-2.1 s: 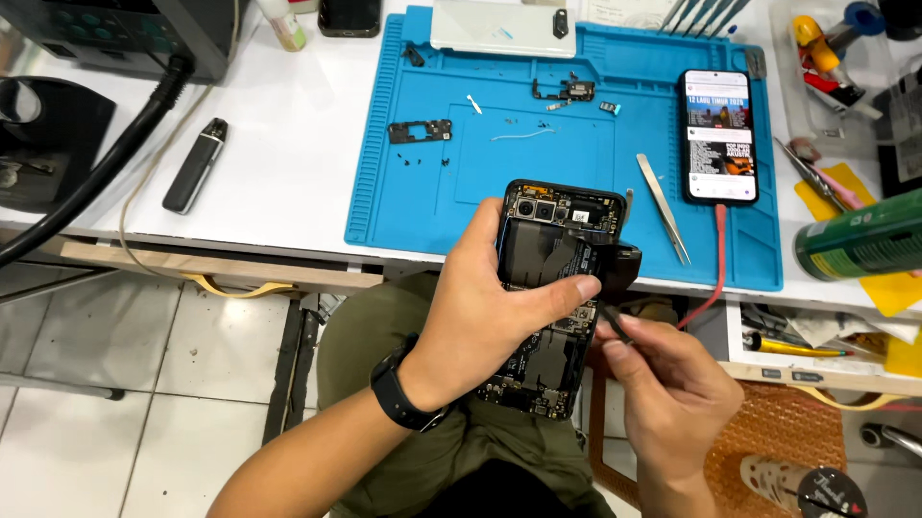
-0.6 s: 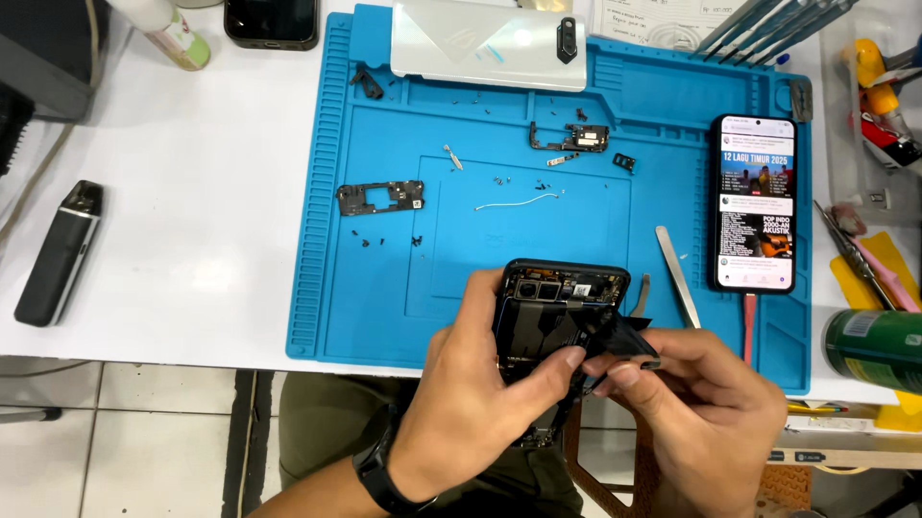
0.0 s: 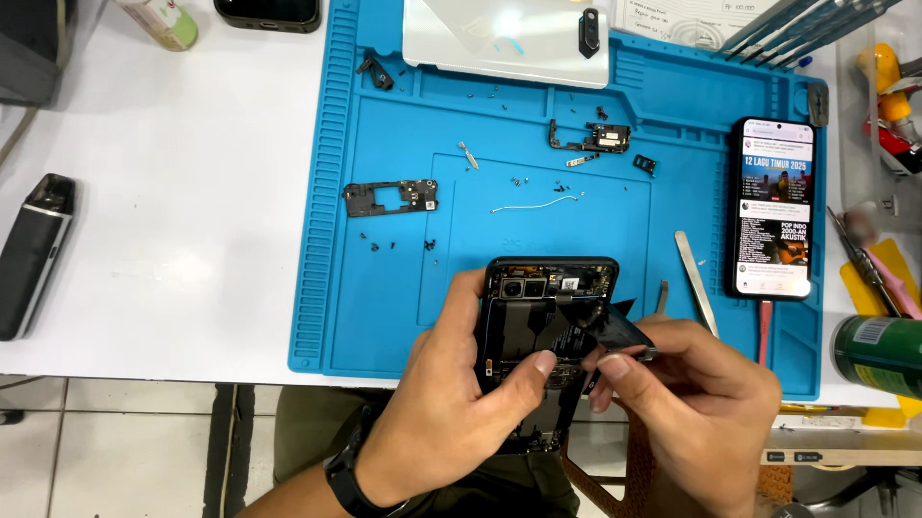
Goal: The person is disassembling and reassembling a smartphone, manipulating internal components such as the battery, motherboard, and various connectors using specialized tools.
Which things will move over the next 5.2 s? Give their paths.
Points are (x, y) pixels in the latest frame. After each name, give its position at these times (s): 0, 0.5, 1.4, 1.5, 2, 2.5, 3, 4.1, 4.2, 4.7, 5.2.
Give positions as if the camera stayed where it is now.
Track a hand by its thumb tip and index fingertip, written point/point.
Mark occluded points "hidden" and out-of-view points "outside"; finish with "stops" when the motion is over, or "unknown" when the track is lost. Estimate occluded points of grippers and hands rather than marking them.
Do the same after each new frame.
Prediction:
opened black smartphone: (540, 355) (523, 346) (522, 350) (523, 350) (526, 358) stops
left hand: (551, 352)/(527, 286) (530, 345)/(509, 287) (519, 338)/(507, 280) (518, 340)/(506, 282) (513, 353)/(511, 302) (510, 346)/(507, 290) (534, 377)/(504, 274) (532, 377)/(506, 251) stops
right hand: (606, 359)/(608, 355) (579, 341)/(595, 348) (584, 325)/(592, 340) (583, 330)/(590, 341) (600, 356)/(602, 345) (586, 329)/(602, 333) (583, 331)/(603, 329) (582, 336)/(603, 338) (580, 339)/(600, 342) (576, 336)/(599, 346) (572, 342)/(596, 349)

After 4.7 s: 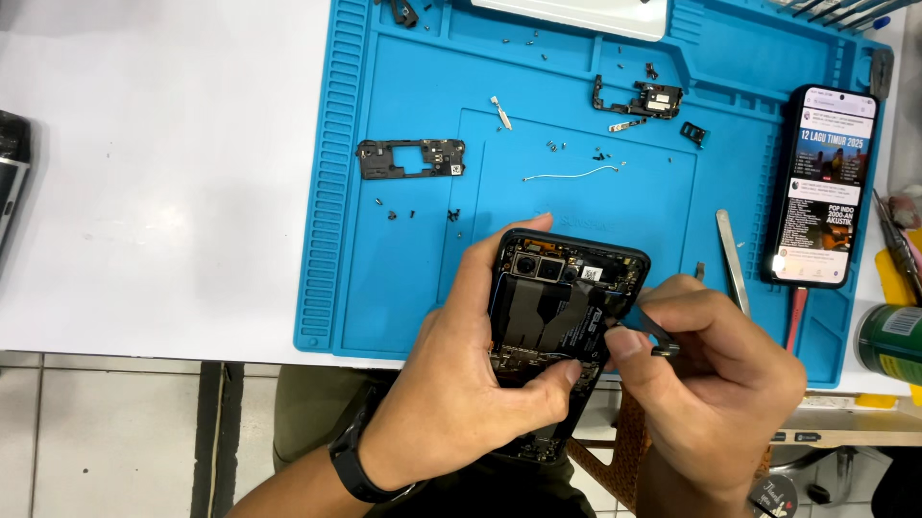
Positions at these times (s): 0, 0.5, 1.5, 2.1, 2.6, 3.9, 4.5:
opened black smartphone: (559, 347) (558, 348) (551, 342) (547, 344) (545, 338) stops
left hand: (573, 370)/(545, 221) (572, 374)/(544, 229) (571, 378)/(535, 251) (568, 367)/(533, 230) (565, 361)/(529, 223) stops
right hand: (619, 325)/(641, 336) (614, 331)/(638, 339) (614, 363)/(625, 353) (617, 342)/(635, 325) (621, 322)/(641, 302) (599, 315)/(624, 276) (603, 328)/(640, 329)

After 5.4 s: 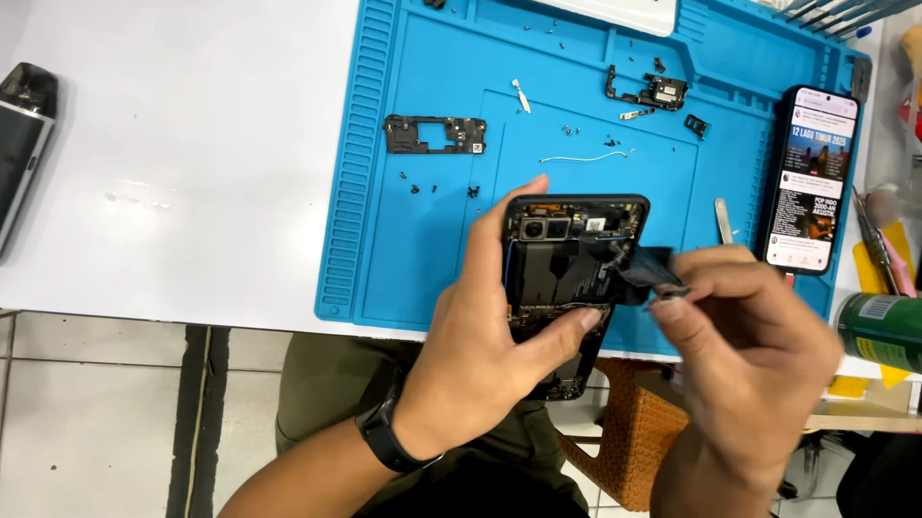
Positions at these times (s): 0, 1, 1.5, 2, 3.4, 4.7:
opened black smartphone: (565, 296) (529, 270) (529, 265) (538, 278) (527, 272) (523, 266)
thin black flex cable: hidden (592, 263) (631, 289) (580, 290) hidden hidden
left hand: (596, 313)/(542, 183) (557, 278)/(502, 194) (535, 272)/(498, 188) (542, 286)/(452, 165) (543, 228)/(489, 176) (539, 224)/(500, 167)
right hand: (656, 299)/(685, 297) (616, 261)/(622, 269) (650, 302)/(667, 299) (599, 262)/(635, 263) (594, 255)/(625, 232) (584, 273)/(598, 233)

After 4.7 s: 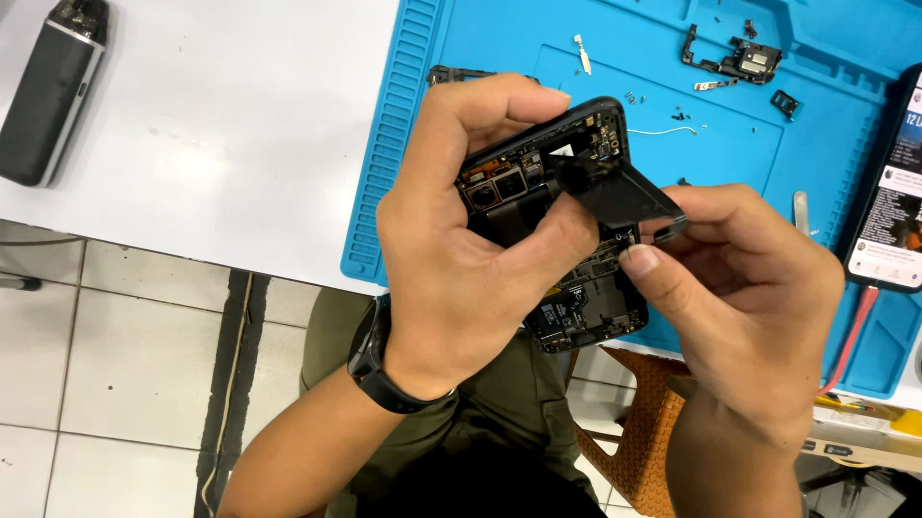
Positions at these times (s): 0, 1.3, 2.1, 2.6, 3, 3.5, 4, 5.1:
opened black smartphone: (562, 230) (541, 220) (534, 230) (537, 233) (537, 236) (537, 238) (537, 232) (536, 220)
left hand: (586, 184)/(549, 112) (560, 149)/(530, 89) (559, 145)/(525, 91) (561, 147)/(526, 89) (560, 145)/(526, 88) (562, 144)/(527, 92) (561, 146)/(527, 88) (563, 150)/(533, 88)
right hand: (628, 252)/(650, 210) (620, 238)/(638, 191) (613, 240)/(631, 190) (615, 243)/(629, 193) (616, 248)/(629, 194) (618, 252)/(629, 198) (619, 247)/(628, 195) (616, 240)/(631, 194)

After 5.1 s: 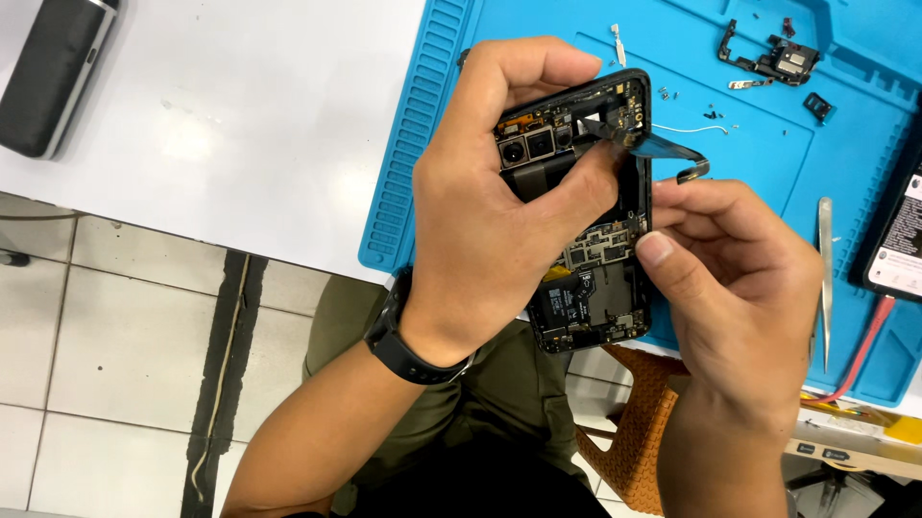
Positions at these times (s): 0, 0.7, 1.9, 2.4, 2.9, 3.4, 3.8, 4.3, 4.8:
opened black smartphone: (576, 216) (578, 230) (588, 246) (580, 245) (580, 250) (574, 246) (579, 250) (581, 246) (587, 238)
left hand: (610, 144)/(586, 77) (617, 192)/(595, 105) (599, 199)/(573, 122) (582, 207)/(564, 125) (588, 205)/(561, 123) (576, 196)/(554, 158) (590, 195)/(610, 132) (591, 186)/(611, 136) (609, 188)/(608, 174)
right hand: (644, 239)/(661, 192) (649, 242)/(656, 216) (653, 268)/(693, 221) (627, 370)/(633, 323) (630, 220)/(668, 200) (613, 206)/(632, 199) (615, 221)/(680, 165) (626, 228)/(675, 224) (617, 216)/(649, 204)

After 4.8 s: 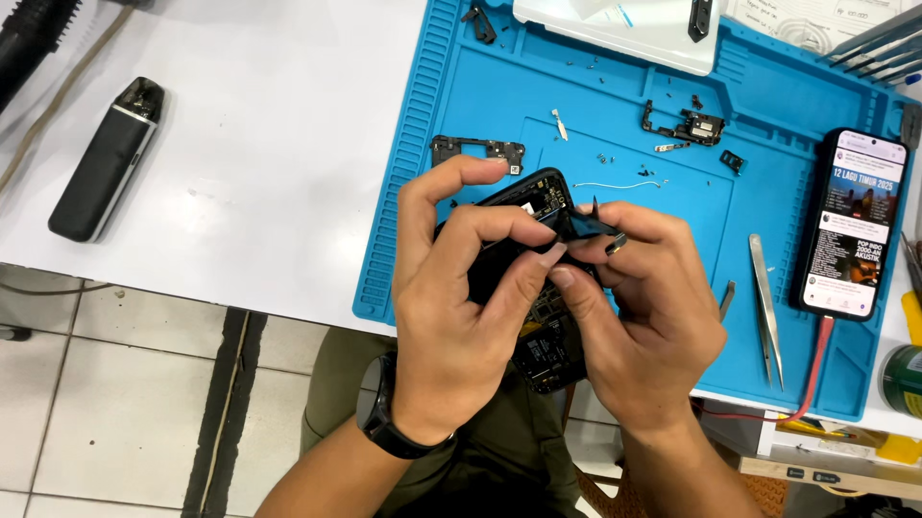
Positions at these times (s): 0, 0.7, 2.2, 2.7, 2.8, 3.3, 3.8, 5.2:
opened black smartphone: (527, 283) (527, 276) (547, 318) (559, 335) (562, 339) (591, 334) (524, 334) (593, 307)
left hand: (539, 244)/(538, 233) (550, 269)/(446, 152) (505, 271)/(510, 295) (529, 276)/(562, 244) (533, 272)/(551, 288) (584, 260)/(606, 259) (509, 267)/(527, 256) (431, 391)/(416, 346)
right hand: (563, 263)/(585, 252) (567, 250)/(581, 253) (633, 436)/(615, 437) (544, 391)/(572, 345) (515, 413)/(540, 369) (499, 439)/(550, 356) (501, 402)/(532, 400) (612, 413)/(643, 368)

